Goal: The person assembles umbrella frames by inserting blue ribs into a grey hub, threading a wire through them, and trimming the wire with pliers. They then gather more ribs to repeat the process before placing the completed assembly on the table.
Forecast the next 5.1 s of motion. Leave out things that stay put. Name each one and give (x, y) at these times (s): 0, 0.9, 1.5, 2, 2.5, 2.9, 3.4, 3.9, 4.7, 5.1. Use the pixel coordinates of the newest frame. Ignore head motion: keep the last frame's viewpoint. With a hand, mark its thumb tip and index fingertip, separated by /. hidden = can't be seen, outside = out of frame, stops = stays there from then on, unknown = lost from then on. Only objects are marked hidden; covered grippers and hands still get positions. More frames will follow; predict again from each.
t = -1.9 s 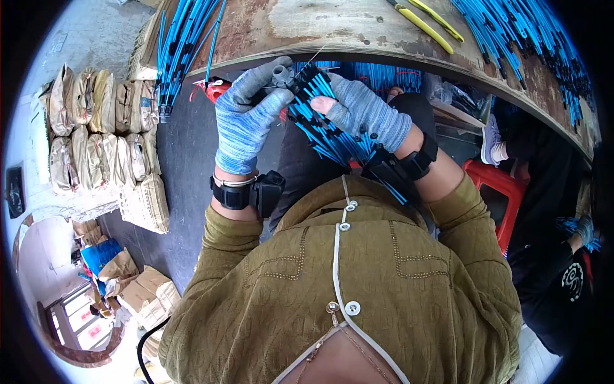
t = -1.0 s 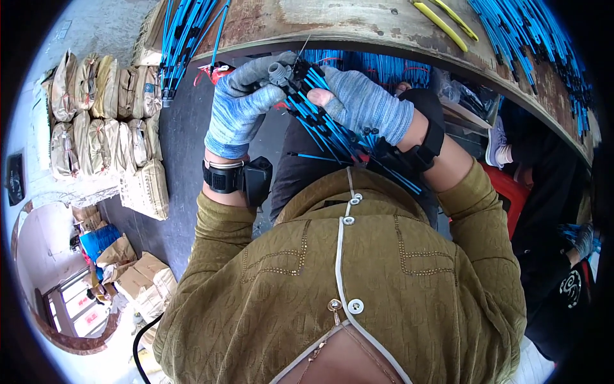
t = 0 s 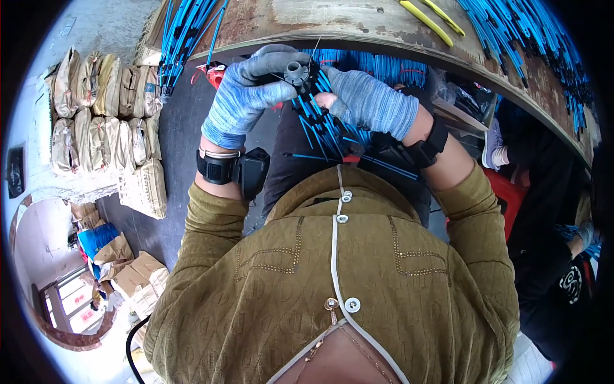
bundle of blue umbrella ribs: (322, 117) (308, 110) (294, 114) (299, 115) (298, 116) (290, 123) (296, 132) (307, 140) (299, 122) (290, 131)
grey plastic hub: (296, 73) (268, 65) (255, 77) (259, 71) (261, 77) (252, 91) (259, 94) (258, 111) (257, 86) (270, 87)
yellow-handled pliers: (424, 12) (424, 12) (424, 12) (424, 12) (424, 12) (424, 12) (424, 12) (424, 12) outside outside
left hand: (297, 93)/(302, 58) (279, 74)/(268, 62) (267, 86)/(258, 68) (274, 79)/(266, 63) (280, 85)/(270, 62) (270, 100)/(264, 71) (281, 95)/(272, 79) (293, 119)/(283, 92) (288, 86)/(290, 84) (303, 93)/(307, 75)
right hand: (310, 100)/(321, 73) (298, 88)/(307, 66) (282, 95)/(293, 91) (284, 91)/(294, 84) (296, 101)/(303, 77) (282, 102)/(291, 98) (281, 110)/(283, 95) (298, 114)/(292, 104) (399, 25)/(405, 2) outside

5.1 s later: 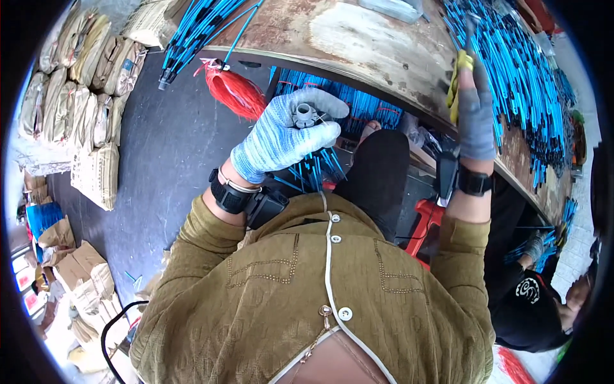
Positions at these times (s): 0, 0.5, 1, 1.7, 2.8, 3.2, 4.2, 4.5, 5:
bundle of blue umbrella ribs: (315, 163) (332, 175) (330, 172) (324, 176) (330, 185) (328, 182) (340, 173) (330, 171) (340, 176)
grey plastic hub: (305, 115) (331, 122) (335, 115) (325, 127) (346, 138) (331, 135) (327, 120) (318, 120) (331, 120)
yellow-handled pliers: (462, 67) (400, 127) (396, 129) (384, 158) (399, 163) (393, 163) (406, 124) (374, 97) (398, 141)
left hand: (339, 133)/(342, 114) (365, 160)/(363, 126) (373, 148)/(366, 119) (361, 168)/(365, 133) (378, 176)/(378, 149) (367, 168)/(365, 144) (358, 151)/(361, 118) (352, 152)/(356, 115) (363, 162)/(365, 123)
right hand: (454, 74)/(456, 53) (415, 132)/(399, 117) (409, 142)/(392, 125) (397, 190)/(400, 140) (427, 196)/(407, 156) (404, 189)/(396, 167) (376, 157)/(403, 112) (352, 132)/(373, 93) (418, 146)/(397, 135)

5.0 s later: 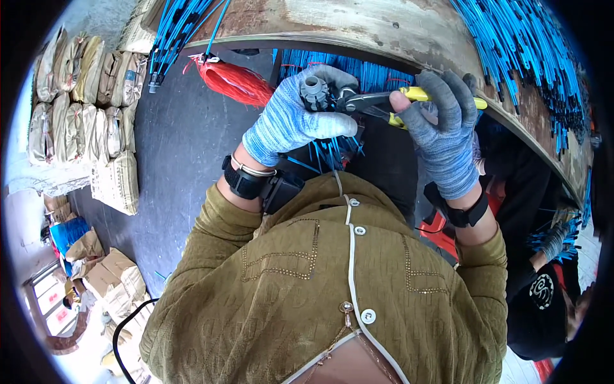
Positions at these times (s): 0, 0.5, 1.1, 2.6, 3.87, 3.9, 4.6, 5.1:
bundle of blue umbrella ribs: (333, 149) (321, 166) hidden (322, 165) (395, 123) (397, 127) (370, 151) (366, 156)
grey plastic hub: (314, 90) (329, 113) (325, 127) (315, 115) hidden hidden hidden hidden
yellow-handled pliers: (395, 104) (403, 144) (387, 178) (396, 150) (443, 63) stops
left hand: (355, 130)/(353, 88) (357, 161)/(370, 114) (348, 172)/(365, 131) (354, 152)/(356, 123) (255, 71)/(279, 68) (270, 74)/(295, 72) (345, 152)/(353, 124) (352, 156)/(362, 143)
right hand: (421, 107)/(390, 94) (434, 191)/(405, 147) (415, 222)/(385, 191) (412, 177)/(401, 153) (421, 154)/(425, 82) (431, 161)/(428, 84) (364, 169)/(373, 115) (377, 178)/(369, 126)

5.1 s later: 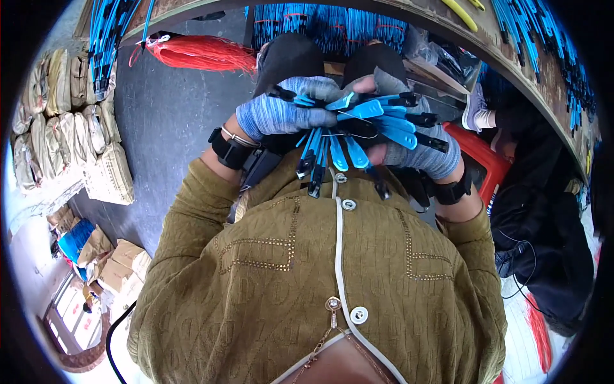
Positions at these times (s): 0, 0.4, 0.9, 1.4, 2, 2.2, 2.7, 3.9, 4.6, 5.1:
bundle of blue umbrella ribs: (353, 127) (350, 134) (355, 131) (341, 113) (344, 102) (347, 99) (360, 88) (381, 97) (372, 111) (369, 111)
left hand: (335, 125)/(348, 107) (328, 130)/(332, 119) (350, 130)/(342, 119) (318, 89)/(312, 82) (319, 89)/(330, 75) (328, 91)/(335, 79) (340, 92)/(344, 75) (363, 83)/(358, 79) (352, 90)/(357, 86) (350, 87)/(360, 74)
right hand: (367, 158)/(354, 88) (353, 150)/(354, 83) (335, 150)/(375, 51) (370, 115)/(401, 45) (376, 76)/(389, 41) (372, 75)/(384, 43) (363, 69)/(384, 33) (396, 78)/(411, 49) (371, 100)/(386, 60) (377, 94)/(391, 65)

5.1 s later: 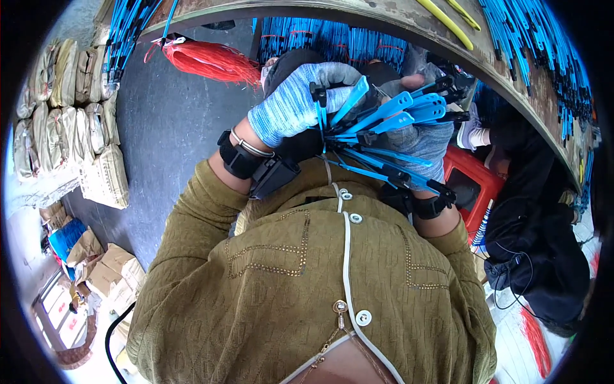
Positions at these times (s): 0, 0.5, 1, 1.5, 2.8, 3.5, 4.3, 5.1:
bundle of blue umbrella ribs: (374, 123) (377, 124) (378, 121) (374, 123) (367, 87) (318, 104) (329, 125) (339, 102)
left hand: (359, 99)/(367, 88) (361, 101)/(368, 90) (363, 103)/(369, 93) (355, 105)/(364, 98) (366, 123)/(375, 73) (317, 116)/(318, 94) (335, 154)/(350, 129) (358, 111)/(360, 89)
right hand: (383, 107)/(396, 81) (384, 103)/(396, 80) (381, 100)/(393, 79) (375, 105)/(390, 85) (382, 62)/(384, 40) (336, 162)/(352, 73) (333, 147)/(325, 102) (340, 118)/(347, 83)

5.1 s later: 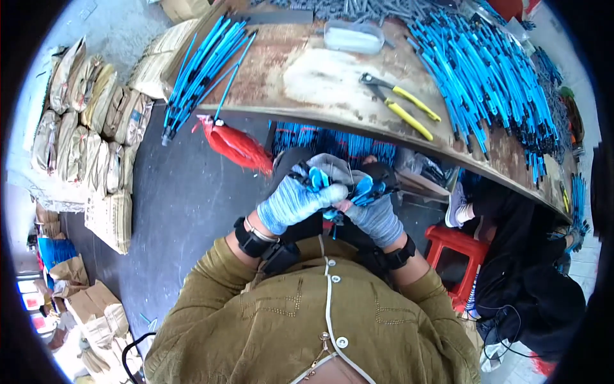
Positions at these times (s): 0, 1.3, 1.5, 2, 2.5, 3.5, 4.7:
bundle of blue umbrella ribs: (334, 190) (355, 174) (356, 173) (352, 170) (339, 174) (311, 210) (318, 198)
grey plastic hub: hidden hidden hidden outside outside (307, 197) (321, 191)
left hand: (344, 195)/(348, 181) (325, 0)/outside outside (344, 8)/outside outside (300, 211)/(310, 166) (307, 219)/(316, 184)
right hand: (334, 201)/(340, 177) (353, 185)/(356, 175) (353, 187)/(361, 178) (352, 182)/(353, 172) (341, 185)/(338, 164) (309, 226)/(318, 196) (317, 209)/(330, 172)

